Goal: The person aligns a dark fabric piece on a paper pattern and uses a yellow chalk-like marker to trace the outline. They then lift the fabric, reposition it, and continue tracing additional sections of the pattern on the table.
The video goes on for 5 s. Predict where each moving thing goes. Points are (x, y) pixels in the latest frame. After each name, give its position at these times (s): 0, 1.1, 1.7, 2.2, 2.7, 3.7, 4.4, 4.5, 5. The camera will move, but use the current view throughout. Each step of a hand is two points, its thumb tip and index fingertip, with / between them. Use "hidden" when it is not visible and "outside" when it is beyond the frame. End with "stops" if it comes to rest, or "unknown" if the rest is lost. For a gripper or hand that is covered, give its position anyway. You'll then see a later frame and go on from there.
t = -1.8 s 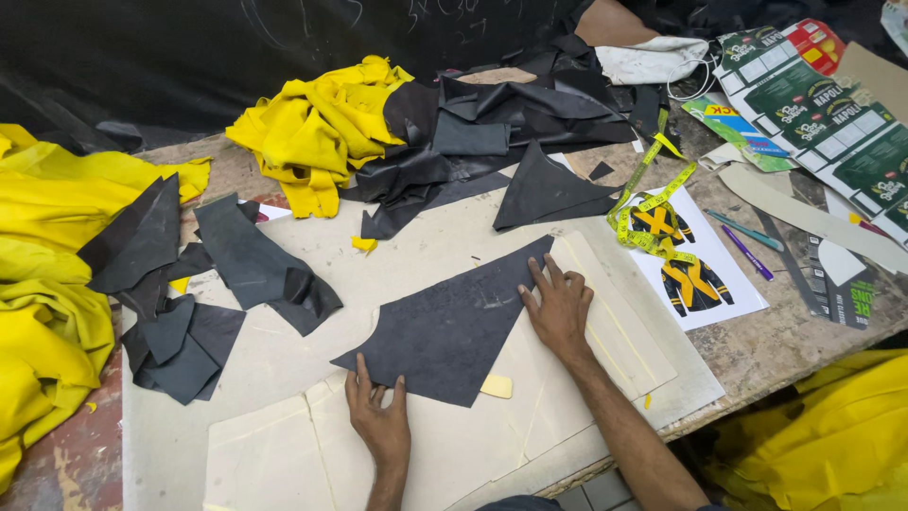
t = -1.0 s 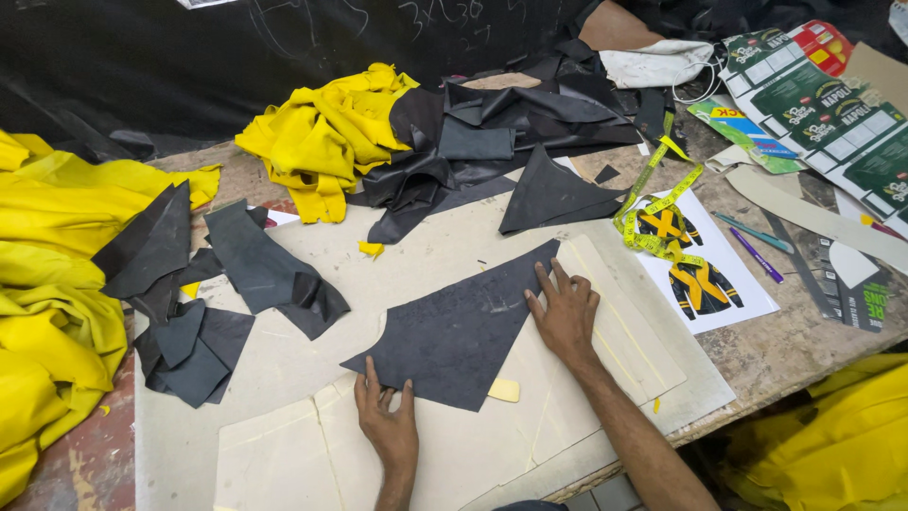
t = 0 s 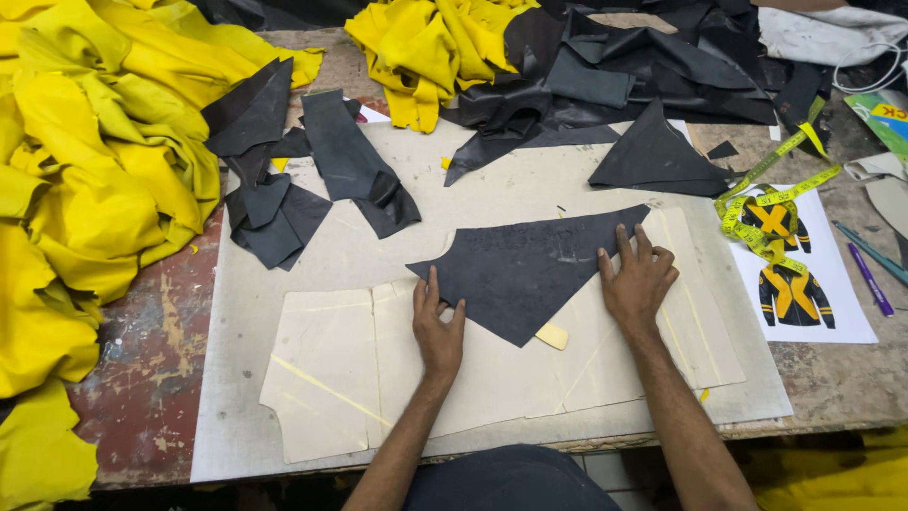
yellow measuring tape: (759, 213) (759, 213) (759, 213) (759, 213) (759, 213) (759, 213) (759, 213) (762, 207) (853, 201)
left hand: (462, 301)/(433, 265) (458, 295)/(430, 268) (450, 294)/(429, 271) (449, 298)/(420, 271) (441, 299)/(405, 263) (436, 303)/(399, 269) (431, 306)/(425, 283) (430, 305)/(422, 282) (432, 302)/(438, 281)
right hand: (601, 255)/(621, 228) (603, 269)/(629, 229) (610, 267)/(633, 230) (615, 267)/(635, 231) (621, 267)/(641, 231) (622, 265)/(640, 230) (699, 258)/(701, 237) (739, 259)/(744, 237) outside

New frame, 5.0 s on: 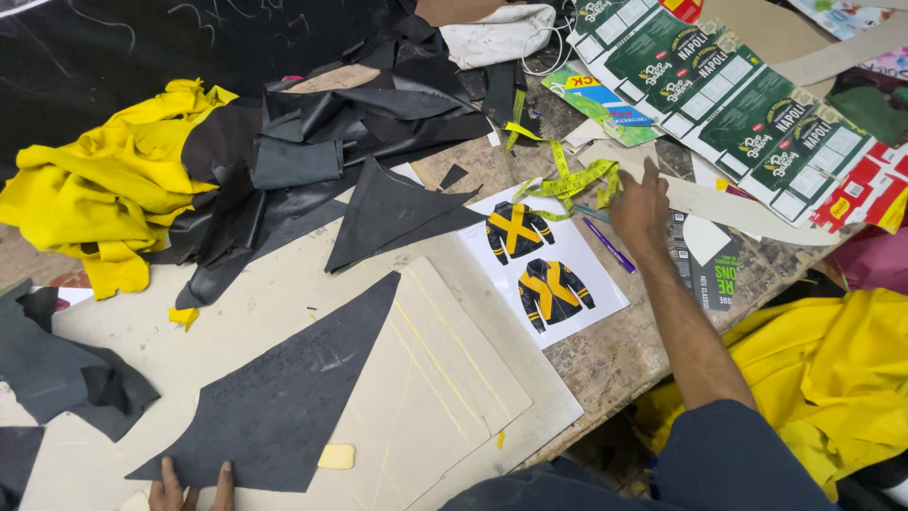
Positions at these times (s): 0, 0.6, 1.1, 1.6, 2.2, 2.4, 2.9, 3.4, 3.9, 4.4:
dark matte leather panel: (277, 402) (277, 402) (277, 402) (215, 399) (339, 348) (366, 337) (312, 351) (326, 389) (326, 389) (372, 409)
glossy black leather panel: (244, 248) (244, 248) (244, 248) (244, 248) (244, 248) (244, 248) (241, 246) (225, 337) (324, 373) (344, 342)
yellow measuring tape: (570, 177) (554, 192) stops
left hand: (229, 466)/(221, 443) (224, 469)/(164, 466) (213, 474)/(148, 468) (192, 479)/(132, 467) (387, 389)/(388, 371) (325, 383)/(311, 368) (168, 308)/(161, 283) (240, 451)/(249, 442) (295, 470)/(343, 457) (289, 385)/(271, 375)
right hand: (613, 201)/(619, 172) (445, 438)/(434, 435) (440, 445)/(428, 444) (350, 404)/(320, 381) (344, 326)/(326, 292) (414, 329)/(397, 310) (380, 308)/(367, 270) (351, 406)/(329, 411) (350, 444)/(329, 460) (445, 314)/(442, 308)

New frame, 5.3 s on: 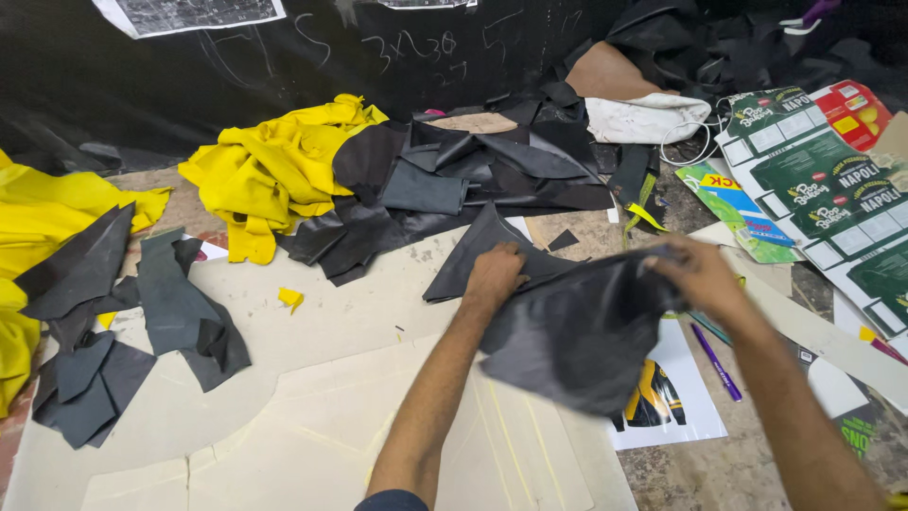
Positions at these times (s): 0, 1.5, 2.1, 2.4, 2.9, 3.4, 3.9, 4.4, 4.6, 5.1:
dark matte leather panel: (560, 362) (632, 287) (632, 287) (632, 287) hidden hidden hidden hidden hidden hidden
glossy black leather panel: (589, 324) (575, 417) stops
dark leather panel with red mark: (490, 255) (386, 316) (390, 316) (385, 323) (358, 400) (310, 430) (308, 433) (300, 442) stops
black pointed leather panel: hidden (372, 371) outside stops
left hand: (524, 281)/(521, 265) (315, 331)/(273, 326) (377, 366)/(363, 328) (333, 366)/(342, 348) (313, 477)/(314, 451) (265, 501)/(260, 476) (260, 509)/(256, 482) outside/(249, 484) outside/(249, 488) (303, 497)/(250, 478)
right hand: (652, 267)/(650, 257) (438, 302)/(419, 276) (442, 310)/(432, 307) (432, 318)/(423, 314) (416, 410)/(401, 397) (374, 442)/(358, 414) (372, 447)/(354, 419) (374, 436)/(351, 420) (388, 418)/(354, 419) (382, 464)/(358, 443)

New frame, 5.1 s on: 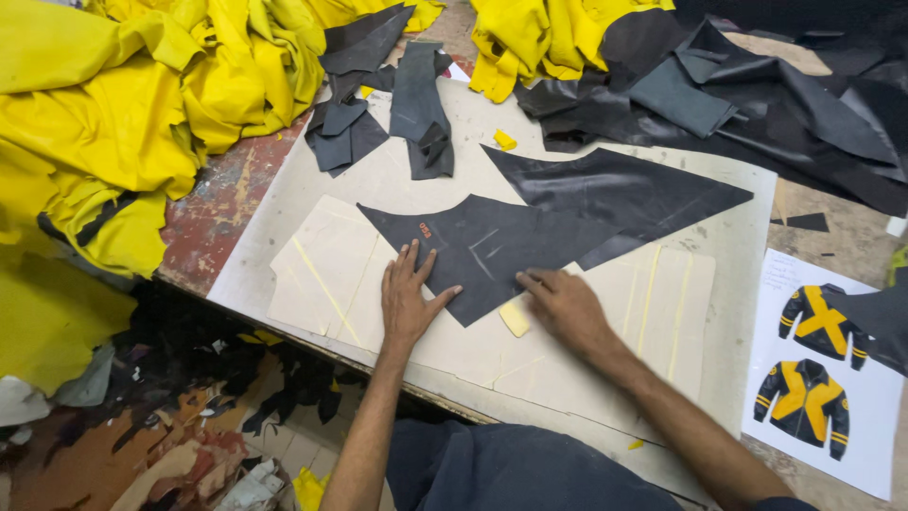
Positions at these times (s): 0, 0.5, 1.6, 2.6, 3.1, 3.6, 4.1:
black pointed leather panel: (620, 196) (620, 196) (615, 196) (725, 175) stops
yellow tailor's chalk: (515, 318) (578, 333) (625, 330) stops
right hand: (530, 306)/(520, 279) (576, 348)/(579, 318) (639, 182)/(659, 160) (529, 320)/(551, 270) (525, 309)/(540, 266) (525, 303)/(543, 263) (529, 299)/(545, 262)

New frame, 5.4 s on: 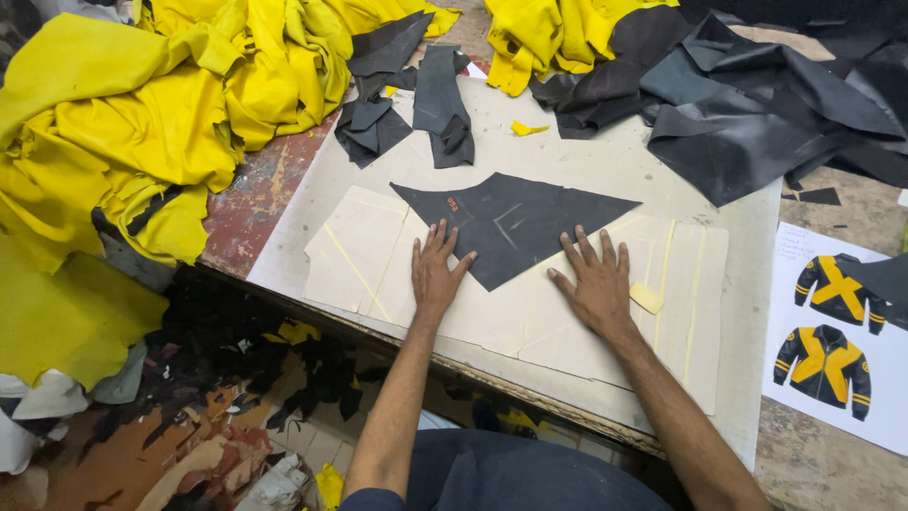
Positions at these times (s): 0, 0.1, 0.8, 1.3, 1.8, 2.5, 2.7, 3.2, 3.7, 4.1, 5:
yellow tailor's chalk: (645, 298) (645, 298) (645, 298) (645, 298) (645, 298) (645, 300) (648, 302) (653, 304) (541, 278) (491, 283) (618, 222)
right hand: (549, 273)/(565, 237) (549, 274)/(565, 237) (547, 276)/(565, 239) (546, 274)/(565, 237) (548, 270)/(565, 236) (644, 310)/(657, 282) (652, 322)/(665, 295) (651, 312)/(666, 297) (550, 283)/(545, 272) (504, 287)/(491, 275) (633, 217)/(620, 211)

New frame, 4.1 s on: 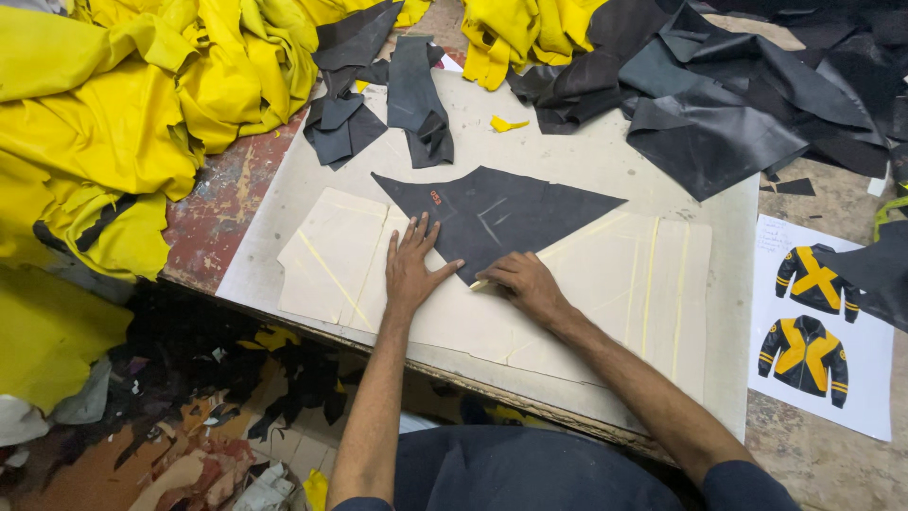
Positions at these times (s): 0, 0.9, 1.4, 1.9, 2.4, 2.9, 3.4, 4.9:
dark leather panel with red mark: (487, 216) (487, 216) (487, 216) (487, 216) (487, 216) (487, 216) (487, 216) (449, 50)
yellow tailor's chalk: (480, 284) (608, 215) (565, 259) (469, 282) (470, 282) (456, 264) (394, 214) (777, 319)
left hand: (464, 265)/(437, 224) (462, 271)/(437, 227) (462, 266)/(436, 224) (464, 265)/(435, 224) (465, 263)/(434, 222) (459, 213)/(440, 203) (461, 209)/(445, 207) (409, 47)/(421, 51)
right hand: (495, 290)/(481, 278) (623, 216)/(610, 209) (579, 262)/(576, 247) (475, 294)/(473, 280) (475, 291)/(475, 279) (464, 276)/(466, 265) (395, 220)/(400, 214) (777, 334)/(794, 325)

